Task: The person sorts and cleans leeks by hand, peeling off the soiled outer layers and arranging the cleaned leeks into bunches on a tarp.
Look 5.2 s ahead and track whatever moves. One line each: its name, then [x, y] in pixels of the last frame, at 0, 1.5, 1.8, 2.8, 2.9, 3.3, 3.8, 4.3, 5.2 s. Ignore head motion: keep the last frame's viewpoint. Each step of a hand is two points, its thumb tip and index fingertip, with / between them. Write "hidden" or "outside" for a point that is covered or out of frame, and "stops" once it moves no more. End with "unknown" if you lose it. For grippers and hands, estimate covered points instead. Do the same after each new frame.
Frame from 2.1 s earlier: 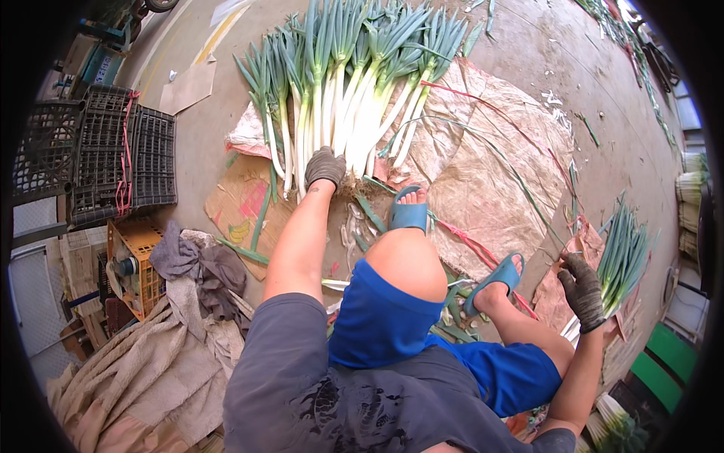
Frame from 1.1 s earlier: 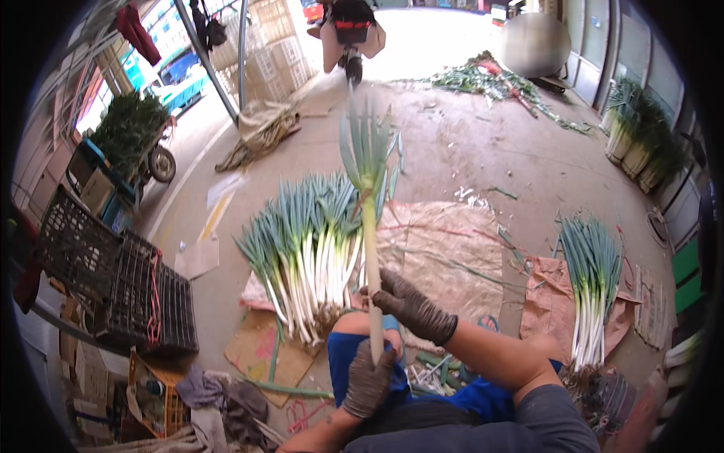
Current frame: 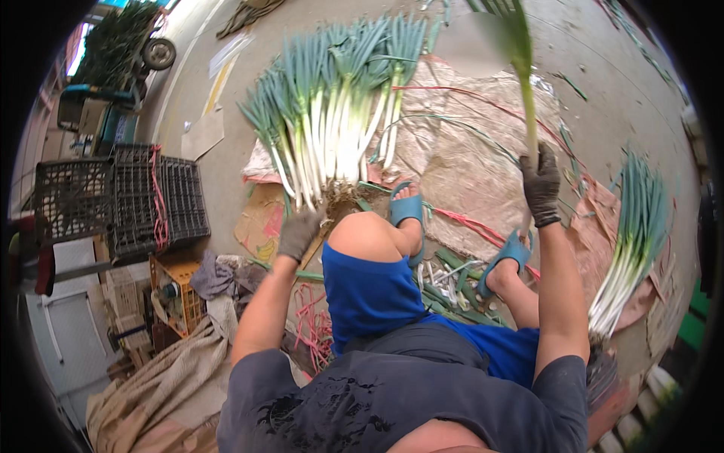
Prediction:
leek with white stalk and green leaves: [528, 102] [499, 147] [499, 147] [499, 147] [499, 147] [499, 147] [495, 150] [494, 156] [492, 157]
leek with white stalk and green leaves: hidden [279, 144] [391, 158] [536, 194] [553, 139] [493, 147] [483, 148] [485, 154] [483, 154]
left hand: [317, 220]/[320, 213] [304, 244]/[300, 238] [366, 320]/[350, 291] [468, 274]/[464, 265] [498, 227]/[489, 220] [484, 223]/[474, 218] [476, 202]/[465, 199] [472, 206]/[462, 203] [473, 199]/[466, 194]
right hand: [523, 154]/[536, 143] [401, 177]/[399, 164] [376, 160]/[370, 171] [610, 146]/[593, 139] [607, 108]/[589, 104] [486, 157]/[493, 149] [483, 198]/[490, 198] [480, 213]/[485, 211] [476, 215]/[480, 216]

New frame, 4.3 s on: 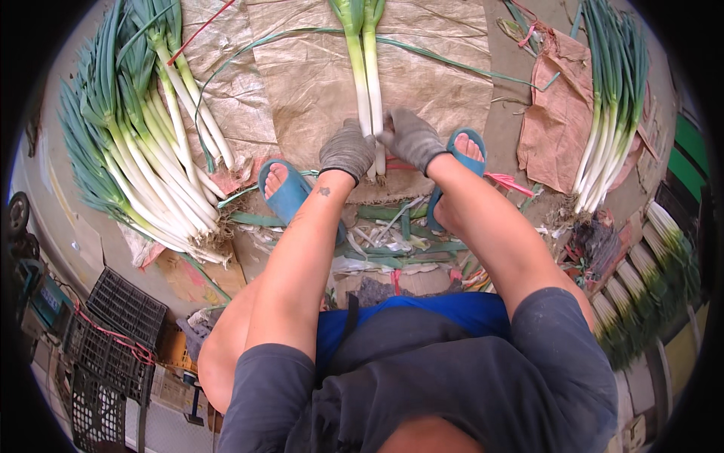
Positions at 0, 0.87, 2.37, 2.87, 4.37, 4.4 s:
left hand: [371, 133]/[354, 131] [367, 120]/[354, 115] outside outside [218, 260]/[222, 255] [217, 258]/[220, 253]
right hand: [386, 133]/[393, 122] [382, 138]/[390, 131] outside outside [598, 212]/[601, 190] [593, 210]/[594, 189]

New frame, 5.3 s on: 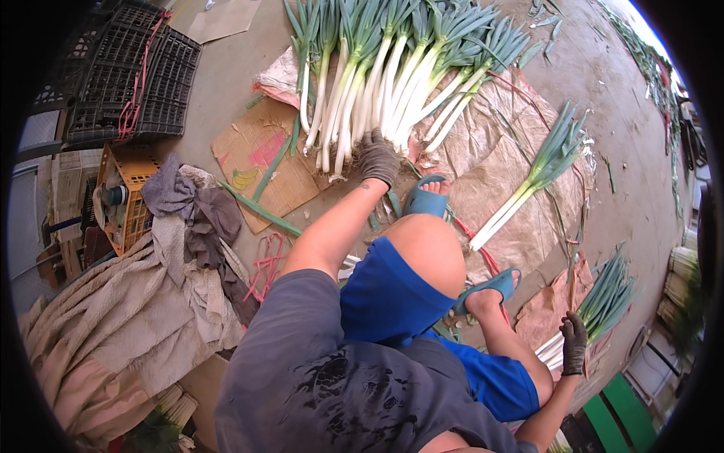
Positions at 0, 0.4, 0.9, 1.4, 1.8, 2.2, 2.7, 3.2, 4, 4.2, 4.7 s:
leek with white stalk and green leaves: hidden hidden hidden hidden hidden [357, 46] [341, 82] [509, 139] [572, 289] [570, 282] [598, 239]
slender leek: [360, 77] [360, 77] [352, 72] [348, 80] [324, 73] [315, 75] [315, 75] hidden hidden hidden hidden
left hand: [389, 141]/[375, 128] [352, 134]/[339, 127] [345, 148]/[322, 140] [331, 147]/[330, 147] [312, 148]/[299, 136] [342, 125]/[332, 125] [328, 203]/[341, 195] [408, 365]/[406, 351] [489, 341]/[481, 340] [488, 350]/[488, 343] [506, 326]/[507, 315]
right hand: [566, 323]/[568, 314] [567, 322]/[568, 314] [564, 327]/[564, 321] [566, 324]/[565, 318] [565, 328]/[564, 322] [565, 326]/[565, 319] [565, 305]/[567, 287] [529, 253]/[502, 224] [569, 309]/[568, 297] [570, 305]/[571, 291] [594, 266]/[588, 260]

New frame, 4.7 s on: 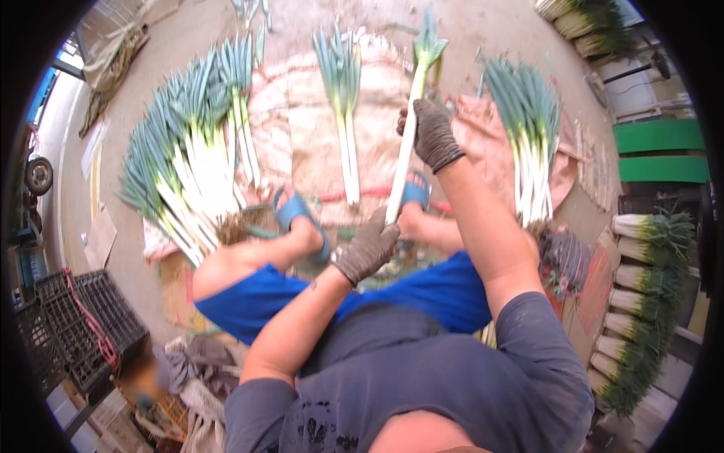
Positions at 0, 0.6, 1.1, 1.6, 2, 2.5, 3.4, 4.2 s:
leek with white stalk and green leaves: [420, 77] [337, 107] [338, 123] [334, 117] stops
left hand: [399, 224]/[400, 214] [355, 201]/[351, 208] [354, 215]/[355, 221] [319, 147]/[318, 151] [171, 240]/[175, 242] [215, 256]/[214, 259] [197, 237]/[199, 240] [212, 223]/[203, 228]
right hand: [415, 98]/[409, 102] [334, 125]/[342, 108] [336, 139]/[342, 123] [376, 135]/[372, 115] [487, 157]/[476, 134] [487, 156]/[482, 141] [475, 161]/[472, 147] [481, 165]/[478, 154]

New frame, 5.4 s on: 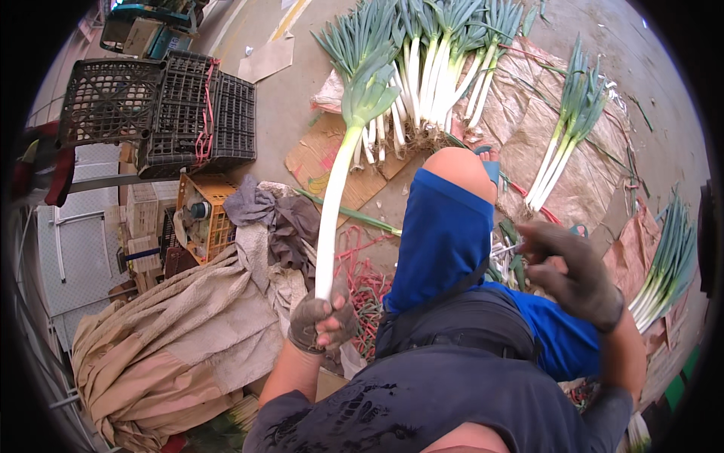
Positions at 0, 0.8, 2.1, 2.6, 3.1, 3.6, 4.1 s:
thick leek with green leaves: [351, 138] [671, 244] [668, 237] [585, 155] [579, 158] [587, 153] [587, 153]
left hand: [326, 304]/[342, 298] [559, 306]/[571, 273] [596, 282]/[590, 271] [546, 229]/[542, 235] [536, 233]/[535, 236] [581, 226]/[575, 225] [381, 157]/[380, 157]
right hand: [543, 269]/[536, 226] [667, 259]/[665, 242] [662, 223]/[661, 222] [574, 164]/[587, 163] [569, 166]/[578, 167] [623, 199]/[625, 194] [642, 277]/[644, 266]

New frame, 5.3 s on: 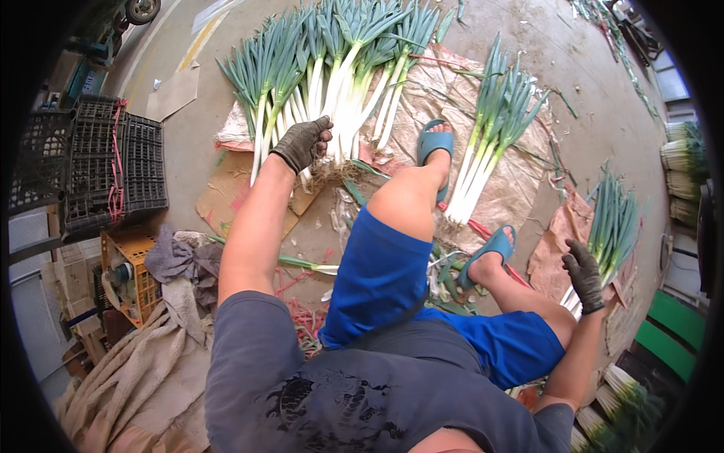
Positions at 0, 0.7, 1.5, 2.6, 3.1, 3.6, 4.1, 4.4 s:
long leek with sparse leaves: [344, 66] [505, 198] [578, 285] [597, 300] [596, 313] [583, 183] [496, 166] [497, 164]
left hand: [325, 120]/[328, 127] [365, 303]/[358, 279] [463, 291]/[469, 280] [516, 324]/[500, 322] [520, 318]/[516, 312] [507, 241]/[497, 240] [460, 242]/[462, 247] [460, 241]/[459, 247]
right hand: [567, 257]/[567, 242] [537, 133]/[516, 136] [601, 260]/[594, 271] [591, 284]/[591, 278] [604, 297]/[603, 292] [576, 168]/[571, 172] [490, 172]/[500, 169] [491, 166]/[503, 162]

